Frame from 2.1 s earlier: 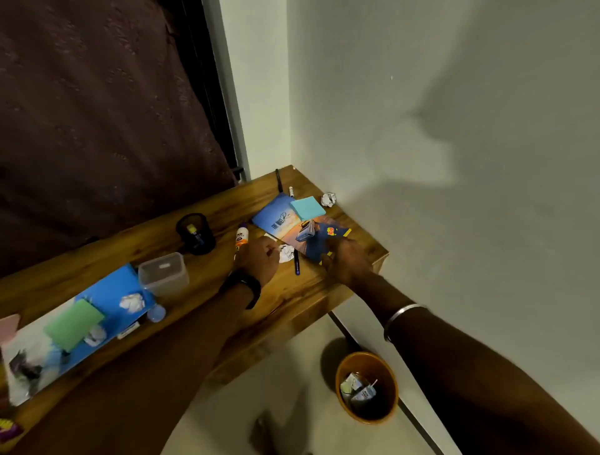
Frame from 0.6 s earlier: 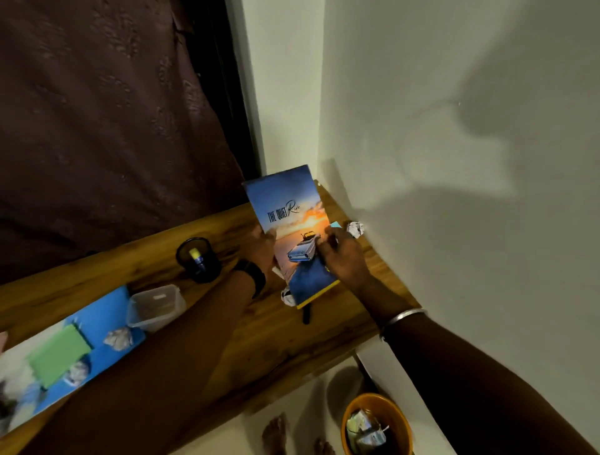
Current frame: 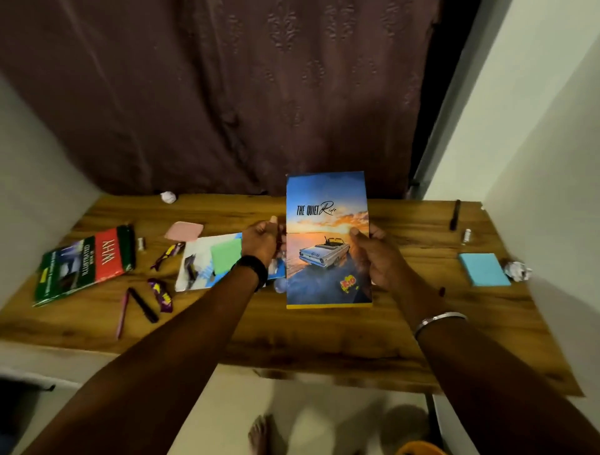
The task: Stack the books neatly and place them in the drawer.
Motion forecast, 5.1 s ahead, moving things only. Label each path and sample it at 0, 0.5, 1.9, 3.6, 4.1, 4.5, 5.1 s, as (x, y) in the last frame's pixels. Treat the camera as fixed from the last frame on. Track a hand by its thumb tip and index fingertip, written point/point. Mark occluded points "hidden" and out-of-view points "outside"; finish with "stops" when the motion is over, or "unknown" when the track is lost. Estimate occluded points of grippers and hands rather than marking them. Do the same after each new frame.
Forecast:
notebook with sunset and car cover: (327, 240) (282, 235) (261, 234) hidden hidden hidden hidden
blue and white skiing notebook: (223, 261) (238, 262) (206, 213) (165, 240) (171, 242) (184, 243) (198, 237)
green and red Book of Why: (86, 264) (86, 264) (86, 264) hidden hidden hidden (44, 240)
left hand: (277, 219)/(284, 232) (210, 234)/(210, 227) (154, 203)/(155, 194) unknown
right hand: (347, 232)/(348, 234) (295, 220)/(299, 221) (279, 224)/(278, 219) (139, 222)/(142, 213) (143, 222)/(145, 212) (158, 221)/(163, 211) (176, 218)/(183, 208)

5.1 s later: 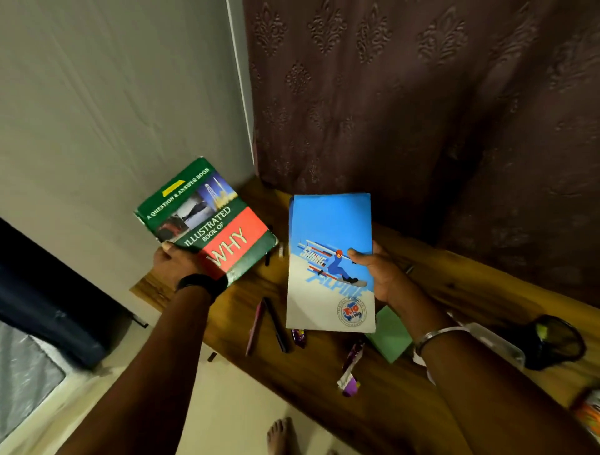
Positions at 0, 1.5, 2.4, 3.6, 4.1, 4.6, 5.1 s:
blue and white skiing notebook: (331, 262) outside outside outside outside outside outside
green and red Book of Why: (207, 223) outside outside outside outside outside outside
left hand: (166, 244)/(181, 244) outside outside outside outside outside outside
right hand: (344, 253)/(347, 239) outside outside outside outside outside outside

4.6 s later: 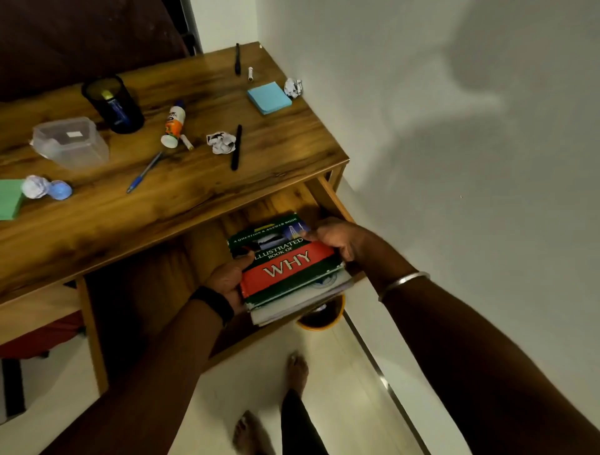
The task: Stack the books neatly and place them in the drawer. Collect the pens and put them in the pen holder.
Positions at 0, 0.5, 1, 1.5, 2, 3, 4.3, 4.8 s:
blue and white skiing notebook: (302, 299) (318, 276) (280, 197) (275, 201) (275, 201) hidden hidden hidden
green and red Book of Why: (285, 258) (294, 236) (299, 243) (304, 239) (304, 239) hidden hidden hidden
wooden desk drawer: (216, 291) (216, 291) (216, 291) (216, 291) (232, 287) (225, 235) (206, 223) hidden
blue pen: (144, 172) (144, 172) (144, 172) (144, 172) (144, 172) (144, 172) (144, 172) (151, 155)
left hand: (257, 254)/(261, 258) (275, 242)/(271, 241) (292, 261)/(287, 263) (284, 264)/(285, 268) (256, 346)/(268, 352) (204, 249)/(205, 247) (146, 162)/(147, 155) (154, 162)/(149, 158)
right hand: (301, 234)/(303, 238) (307, 219)/(310, 213) (317, 234)/(320, 227) (301, 259)/(302, 267) (300, 317)/(305, 314) (254, 222)/(252, 224) (223, 149)/(220, 146) (224, 156)/(232, 151)

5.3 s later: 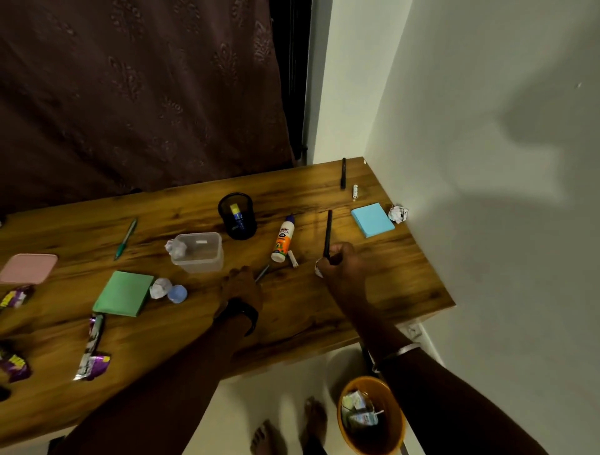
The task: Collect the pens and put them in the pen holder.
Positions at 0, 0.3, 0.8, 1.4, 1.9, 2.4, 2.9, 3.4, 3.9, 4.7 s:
blue pen: (262, 274) (252, 254) (288, 203) (293, 182) (283, 166) (220, 177) (121, 200) (54, 241) (14, 253) outside
black pen: (328, 235) (289, 238) (293, 203) (297, 182) (286, 163) (234, 200) (135, 205) (60, 235) (22, 249) outside
black pen: (343, 174) (343, 174) (343, 174) (344, 161) (304, 170) (234, 193) (135, 205) (58, 231) (15, 243) hidden
green pen: (126, 238) (126, 238) (126, 238) (126, 238) (126, 238) (126, 238) (126, 238) (124, 246) (87, 252) hidden
left hand: (257, 282)/(248, 274) (251, 264)/(247, 262) (285, 199)/(292, 224) (306, 180)/(304, 187) (289, 162)/(289, 171) (226, 172)/(237, 181) (135, 195)/(142, 209) (79, 235)/(77, 243) (38, 241)/(42, 255) outside
right hand: (319, 262)/(329, 252) (286, 267)/(290, 258) (289, 222)/(291, 233) (337, 179)/(342, 170) (303, 172)/(303, 170) (231, 176)/(233, 167) (195, 197)/(191, 198) (122, 230)/(123, 228) (78, 248)/(73, 249) outside

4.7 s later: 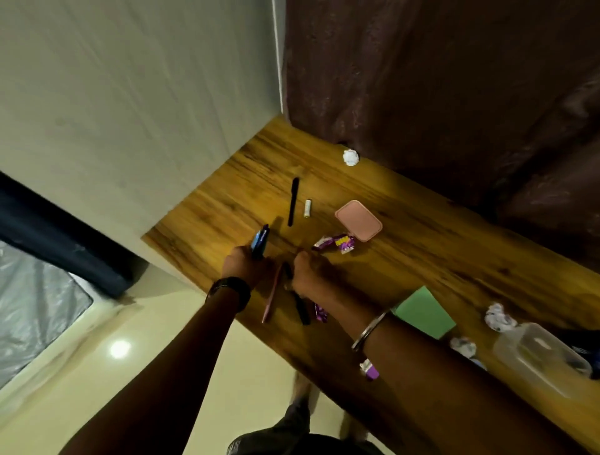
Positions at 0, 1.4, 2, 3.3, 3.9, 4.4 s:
blue pen: (257, 241) (298, 184) (534, 232) hidden hidden hidden
green pen: hidden (304, 192) (531, 238) outside outside outside
pink pen: (272, 294) (312, 183) (561, 235) hidden hidden hidden
thick black marker pen: (296, 294) (302, 180) hidden hidden hidden hidden
black pen: (293, 201) (322, 215) (533, 265) hidden hidden hidden
left hand: (273, 257)/(261, 259) (332, 194)/(323, 200) (574, 256)/(562, 267) outside outside outside
right hand: (290, 282)/(300, 264) (320, 221)/(318, 211) (552, 266)/(546, 261) outside outside outside

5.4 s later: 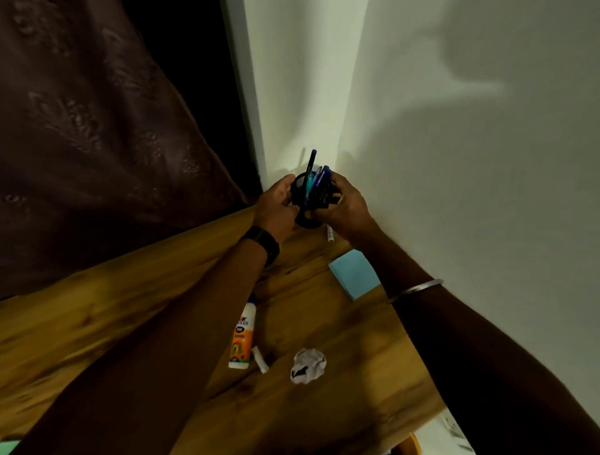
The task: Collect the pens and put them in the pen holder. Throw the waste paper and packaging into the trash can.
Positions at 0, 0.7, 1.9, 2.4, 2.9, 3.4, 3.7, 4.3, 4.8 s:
crumpled paper ball: (307, 366) (307, 366) (308, 365) (319, 338) (313, 320) (251, 371) (157, 432) outside outside
crumpled paper ball: (388, 262) (388, 262) (388, 262) (391, 262) (377, 260) (272, 346) (190, 402) (98, 433) outside
crumpled paper ball: (94, 384) (94, 384) (94, 384) (94, 384) (94, 384) (94, 384) (94, 384) (45, 402) outside
left hand: (299, 211)/(292, 179) (304, 204)/(287, 183) (309, 388)/(294, 343) (337, 347)/(320, 336) (325, 324)/(320, 309) (259, 372)/(266, 358) (162, 449)/(158, 431) outside outside
right hand: (303, 216)/(317, 176) (305, 204)/(317, 171) (312, 386)/(318, 357) (391, 282)/(390, 260) (380, 272)/(379, 262) (263, 386)/(264, 372) (189, 438)/(162, 431) (75, 393)/(94, 368) outside

